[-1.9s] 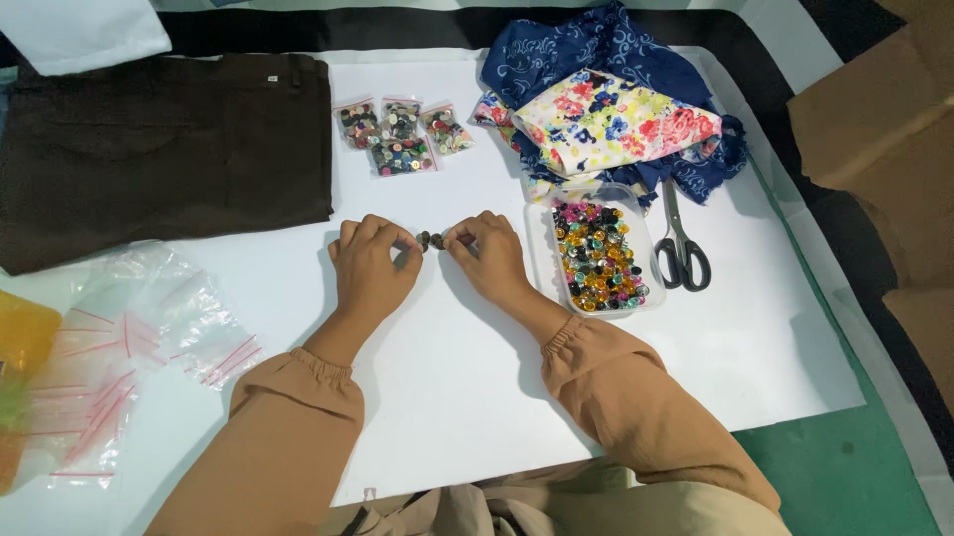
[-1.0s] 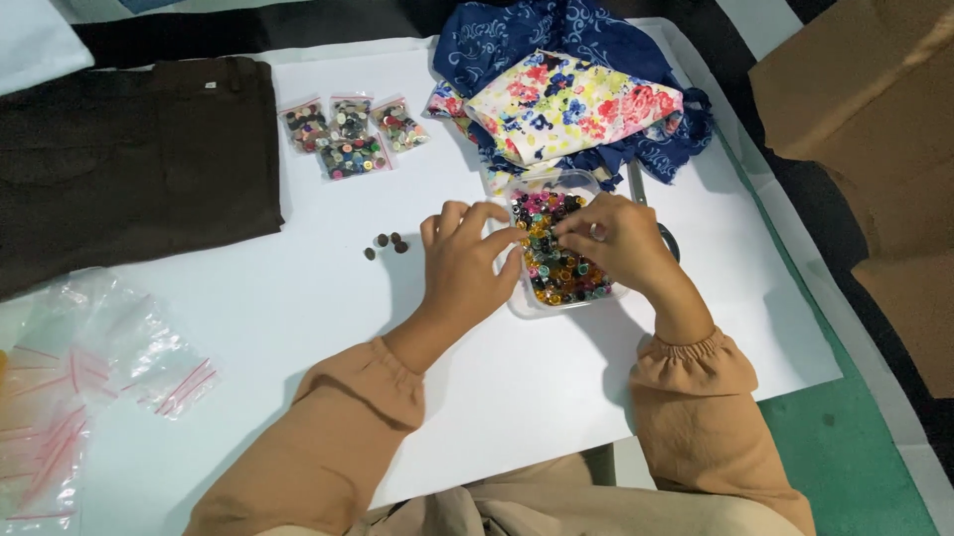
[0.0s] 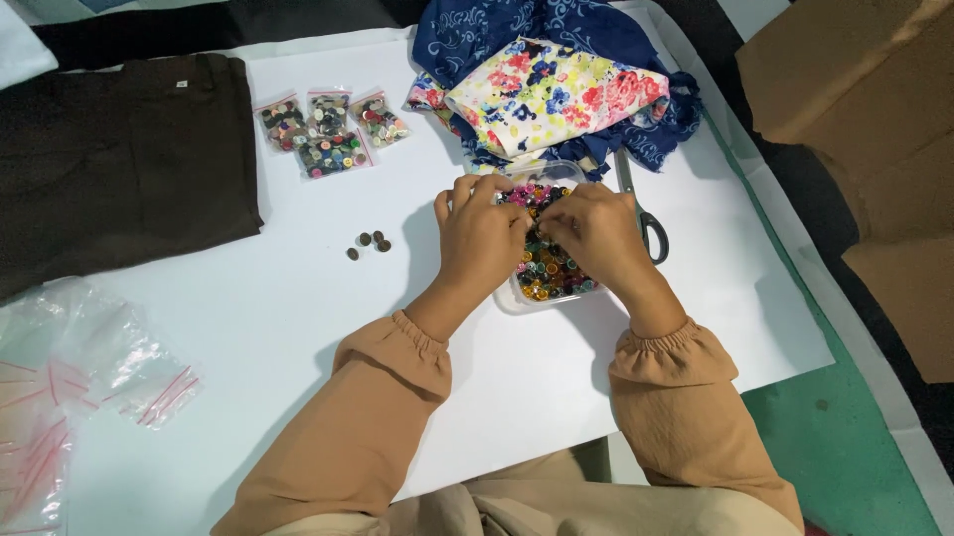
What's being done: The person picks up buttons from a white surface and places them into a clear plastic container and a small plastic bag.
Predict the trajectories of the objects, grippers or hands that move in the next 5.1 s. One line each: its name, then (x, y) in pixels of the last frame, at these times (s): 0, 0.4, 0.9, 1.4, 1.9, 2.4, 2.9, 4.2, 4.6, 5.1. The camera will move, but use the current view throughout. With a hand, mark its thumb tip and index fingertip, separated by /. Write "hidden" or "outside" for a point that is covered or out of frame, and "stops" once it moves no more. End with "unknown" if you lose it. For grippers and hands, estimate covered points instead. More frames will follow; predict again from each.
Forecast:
dark round button: hidden (499, 222) (366, 259) (363, 252) (364, 250) (359, 262) stops
dark round button: hidden hidden (401, 271) (385, 257) stops
dark round button: hidden hidden hidden hidden hidden hidden hidden (491, 228) (353, 272) (365, 274)
dark round button: hidden hidden hidden hidden hidden hidden hidden hidden (404, 272) (385, 268)
left hand: (523, 221)/(520, 224) (494, 231)/(491, 231) (362, 267)/(366, 258) (346, 267)/(347, 256) (363, 262)/(364, 247) (517, 264)/(524, 250) (525, 256)/(528, 255) (487, 234)/(481, 229) (351, 276)/(346, 279) (355, 281)/(355, 281)
right hand: (549, 226)/(546, 222) (534, 211)/(535, 206) (414, 268)/(409, 265) (396, 255)/(398, 251) (409, 262)/(402, 251) (579, 215)/(573, 202) (564, 235)/(564, 226) (567, 199)/(565, 200) (416, 267)/(414, 268) (397, 263)/(397, 265)

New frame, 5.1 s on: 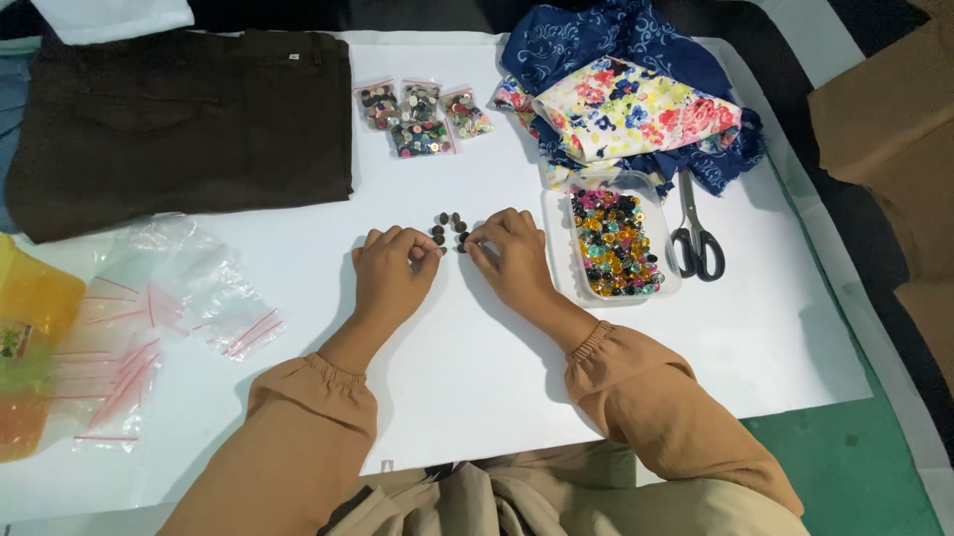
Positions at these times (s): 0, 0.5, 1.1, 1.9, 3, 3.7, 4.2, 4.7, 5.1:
small clear zip bag: (243, 325) (243, 325) (240, 330) (224, 339) (372, 227) (383, 250) (389, 253) (375, 244) (374, 244)
left hand: (430, 256)/(430, 256) (416, 260)/(406, 245) (250, 356)/(237, 316) (204, 335)/(193, 335) (366, 226)/(353, 236) (398, 257)/(377, 211) (405, 260)/(392, 217) (394, 248)/(374, 211) (395, 250)/(375, 213)
right hand: (472, 245)/(473, 246) (458, 242)/(455, 239) (280, 331)/(260, 317) (245, 322)/(238, 323) (387, 221)/(382, 213) (401, 247)/(393, 238) (406, 236)/(395, 226) (461, 247)/(446, 239) (468, 247)/(459, 237)

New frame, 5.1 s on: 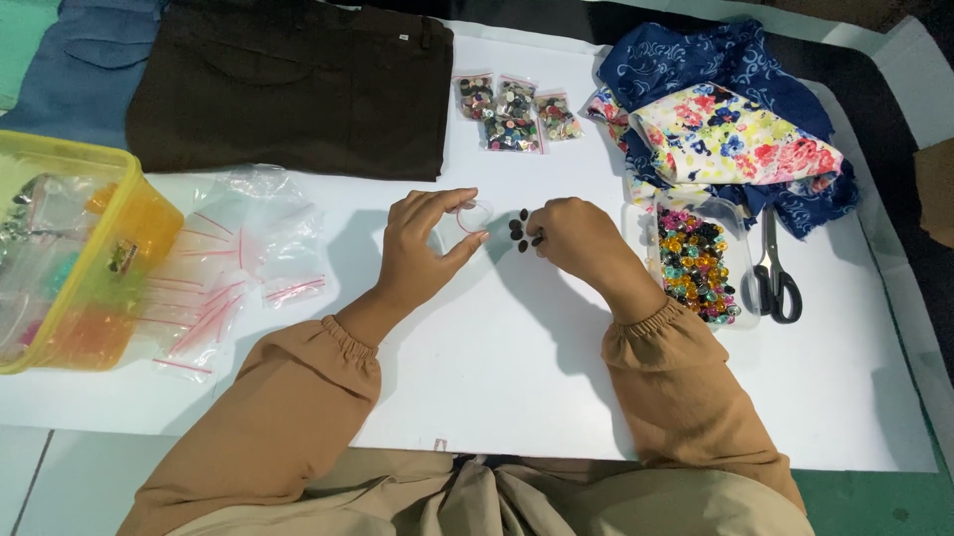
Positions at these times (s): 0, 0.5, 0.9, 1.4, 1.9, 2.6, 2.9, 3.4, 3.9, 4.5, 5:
dark round button: hidden hidden hidden hidden hidden (539, 222) (536, 218) (527, 207) (477, 226) hidden hidden
dark round button: (522, 246) (522, 246) (512, 253) (513, 212) (483, 222) hidden hidden hidden hidden hidden hidden
right hand: (544, 245)/(536, 234) (531, 254)/(526, 250) (521, 256)/(515, 252) (522, 218)/(525, 210) (495, 230)/(486, 221) (539, 237)/(540, 211) (541, 230)/(541, 217) (531, 209)/(530, 199) (482, 225)/(487, 214) (537, 212)/(528, 187) (533, 214)/(523, 201)

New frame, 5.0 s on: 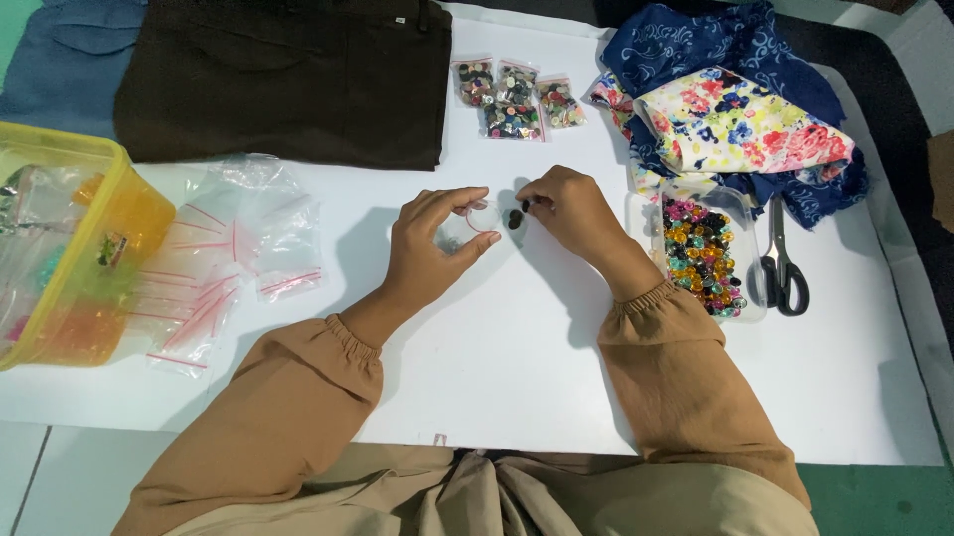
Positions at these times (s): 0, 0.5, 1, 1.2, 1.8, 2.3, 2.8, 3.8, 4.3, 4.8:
small clear zip bag: (473, 223) (473, 224) (471, 227) (474, 225) (474, 226) (474, 225) (474, 224) (483, 241) (484, 227) (385, 268)
dark round button: (516, 214) (516, 214) (516, 214) (516, 214) (515, 217) (513, 216) (491, 189) hidden hidden hidden
dark round button: (525, 205) (509, 188) (482, 222) hidden hidden hidden hidden hidden hidden hidden
left hand: (493, 234)/(487, 194) (493, 235)/(484, 194) (492, 234)/(480, 201) (494, 237)/(485, 197) (493, 237)/(486, 195) (493, 238)/(485, 195) (492, 237)/(482, 194) (483, 226)/(486, 205) (475, 214)/(478, 203) (407, 276)/(388, 252)
right hand: (535, 204)/(524, 191) (511, 195)/(511, 174) (484, 207)/(483, 180) (521, 206)/(511, 188) (527, 228)/(519, 216) (521, 226)/(516, 212) (494, 198)/(497, 177) (487, 225)/(490, 216) (497, 209)/(499, 187) (386, 245)/(385, 238)

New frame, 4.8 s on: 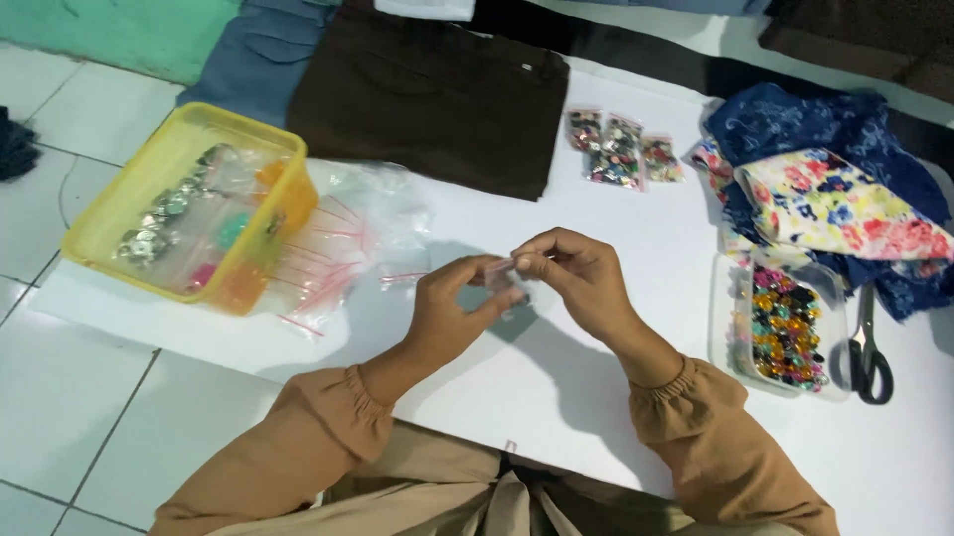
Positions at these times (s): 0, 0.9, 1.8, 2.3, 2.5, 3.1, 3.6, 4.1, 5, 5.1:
small clear zip bag: (504, 280) (214, 165) hidden hidden hidden hidden hidden hidden hidden hidden
amber translucent button: hidden hidden hidden hidden hidden hidden hidden hidden (653, 288) (639, 271)
left hand: (520, 290)/(508, 266) (158, 171)/(178, 184) (435, 198)/(436, 209) (690, 307)/(695, 308) (736, 313)/(745, 311) (754, 302)/(772, 286) (755, 306)/(768, 300) (757, 311)/(769, 303) (620, 269)/(620, 260) (611, 267)/(610, 256)
right hand: (511, 260)/(510, 254) (271, 164)/(234, 177) (538, 248)/(517, 243) (811, 298)/(798, 286) (829, 315)/(822, 296) (803, 314)/(800, 294) (791, 322)/(790, 311) (791, 320)/(791, 309) (653, 293)/(660, 284) (637, 278)/(643, 267)

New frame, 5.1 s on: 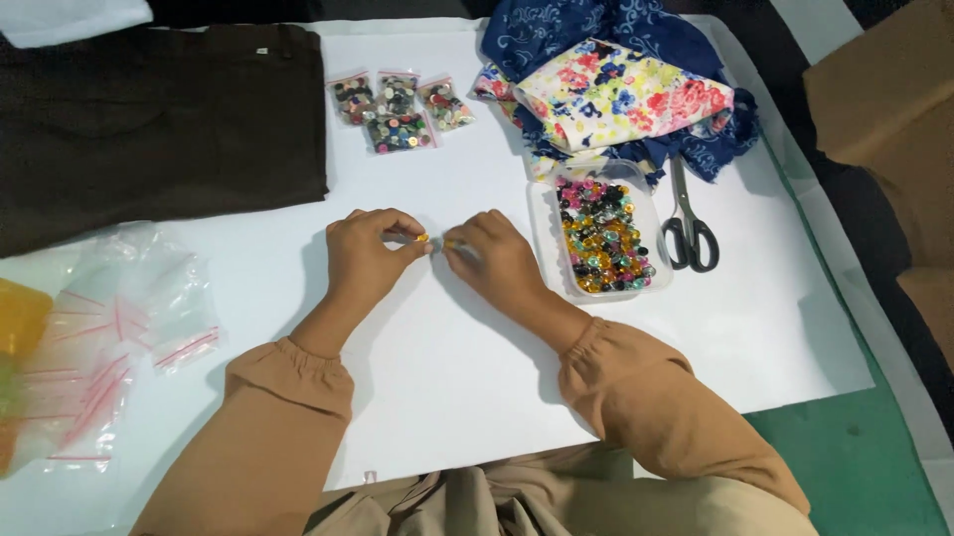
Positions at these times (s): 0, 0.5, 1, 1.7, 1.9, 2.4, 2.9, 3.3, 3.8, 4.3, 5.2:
amber translucent button: (449, 241) (433, 233) stops
amber translucent button: hidden hidden hidden hidden hidden (507, 217) (409, 247) stops
left hand: (425, 245)/(418, 235) (416, 244)/(413, 230) (499, 249)/(513, 228) (574, 231)/(579, 227) (577, 227)/(584, 224) (506, 223)/(513, 212) (411, 257)/(407, 245) (418, 255)/(413, 238) (442, 254)/(446, 239) (582, 229)/(593, 223) (580, 222)/(589, 222)
right hand: (450, 248)/(449, 236) (436, 240)/(431, 222) (584, 228)/(578, 215) (594, 249)/(593, 234) (597, 245)/(595, 232) (578, 205)/(581, 198) (446, 246)/(445, 236) (439, 248)/(440, 237) (473, 233)/(473, 222) (597, 249)/(598, 234) (606, 239)/(599, 229)

